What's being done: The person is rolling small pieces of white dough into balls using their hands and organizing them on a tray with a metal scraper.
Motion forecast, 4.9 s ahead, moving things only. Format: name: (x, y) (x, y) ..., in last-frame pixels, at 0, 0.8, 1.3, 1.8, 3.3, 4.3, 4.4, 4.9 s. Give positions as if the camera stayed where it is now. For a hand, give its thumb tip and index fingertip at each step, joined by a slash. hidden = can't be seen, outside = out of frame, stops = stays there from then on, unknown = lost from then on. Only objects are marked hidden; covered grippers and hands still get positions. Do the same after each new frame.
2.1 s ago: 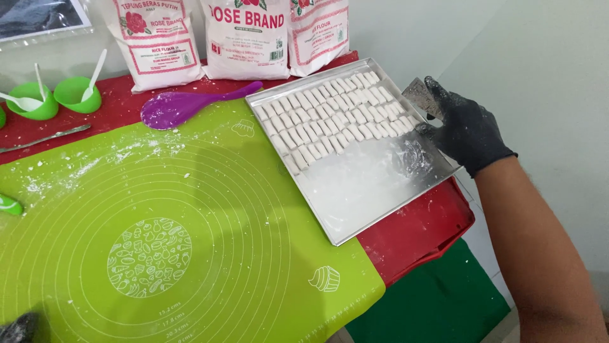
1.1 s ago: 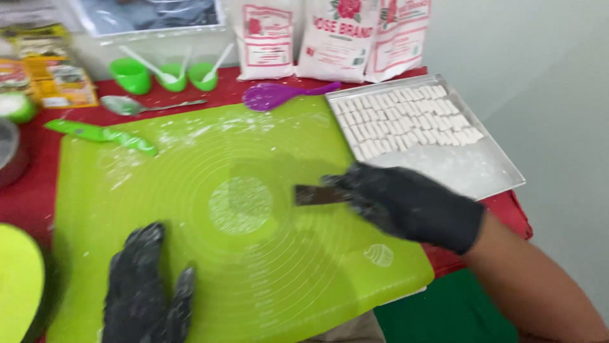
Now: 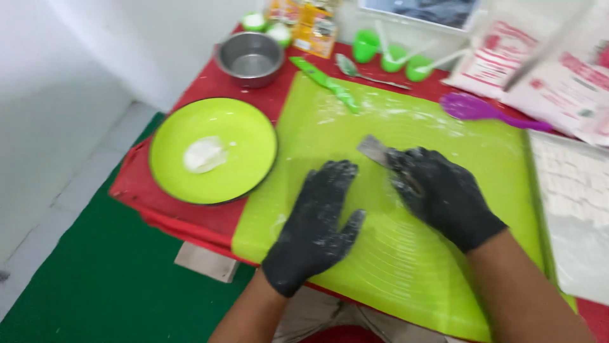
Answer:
metal scraper with wooden handle: (392, 165) (400, 166) (405, 167) stops
small piece of white dough: hidden hidden hidden hidden (224, 152) (232, 138) (232, 135) (221, 132)
left hand: (360, 215)/(354, 170) (183, 140)/(182, 112) (167, 127)/(169, 105) (164, 144)/(185, 133) (189, 155)/(200, 152) (188, 158)/(198, 154) (189, 158)/(198, 154) (197, 148)/(187, 122)
right hand: (399, 183)/(393, 161) (323, 189)/(307, 161) (239, 150)/(238, 141) (203, 159)/(199, 146) (223, 152)/(221, 149) (229, 144)/(220, 131) (226, 141)/(221, 130) (217, 136)/(210, 124)

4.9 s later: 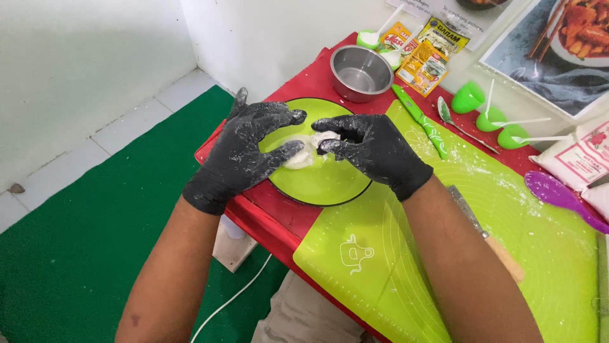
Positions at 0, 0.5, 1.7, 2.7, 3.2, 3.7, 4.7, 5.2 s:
small piece of white dough: (325, 139) (331, 126) (345, 139) (352, 114) (358, 98) (340, 140) (342, 145) (342, 147)
left hand: (301, 147)/(299, 119) (316, 135)/(317, 118) (321, 153)/(310, 147) (348, 117)/(342, 103) (302, 71)/(307, 60) (266, 82)/(280, 73) (281, 86)/(289, 84) (284, 85)/(287, 84)
right hand: (322, 141)/(316, 128) (328, 129)/(325, 113) (336, 142)/(331, 133) (337, 121)/(346, 96) (344, 111)/(347, 85) (335, 139)/(327, 130) (346, 155)/(331, 146) (334, 152)/(332, 137)

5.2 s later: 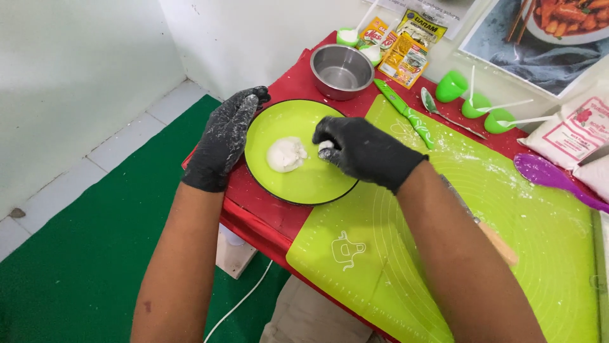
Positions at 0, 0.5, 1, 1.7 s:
small piece of white dough: (326, 147) (328, 125) (338, 114) (415, 72)
left hand: (261, 91)/(266, 89) (258, 93)/(268, 90) (258, 94)/(265, 90) (251, 100)/(262, 91)
right hand: (318, 152)/(316, 138) (318, 134)/(310, 129) (335, 117)/(319, 99) (406, 86)/(395, 59)

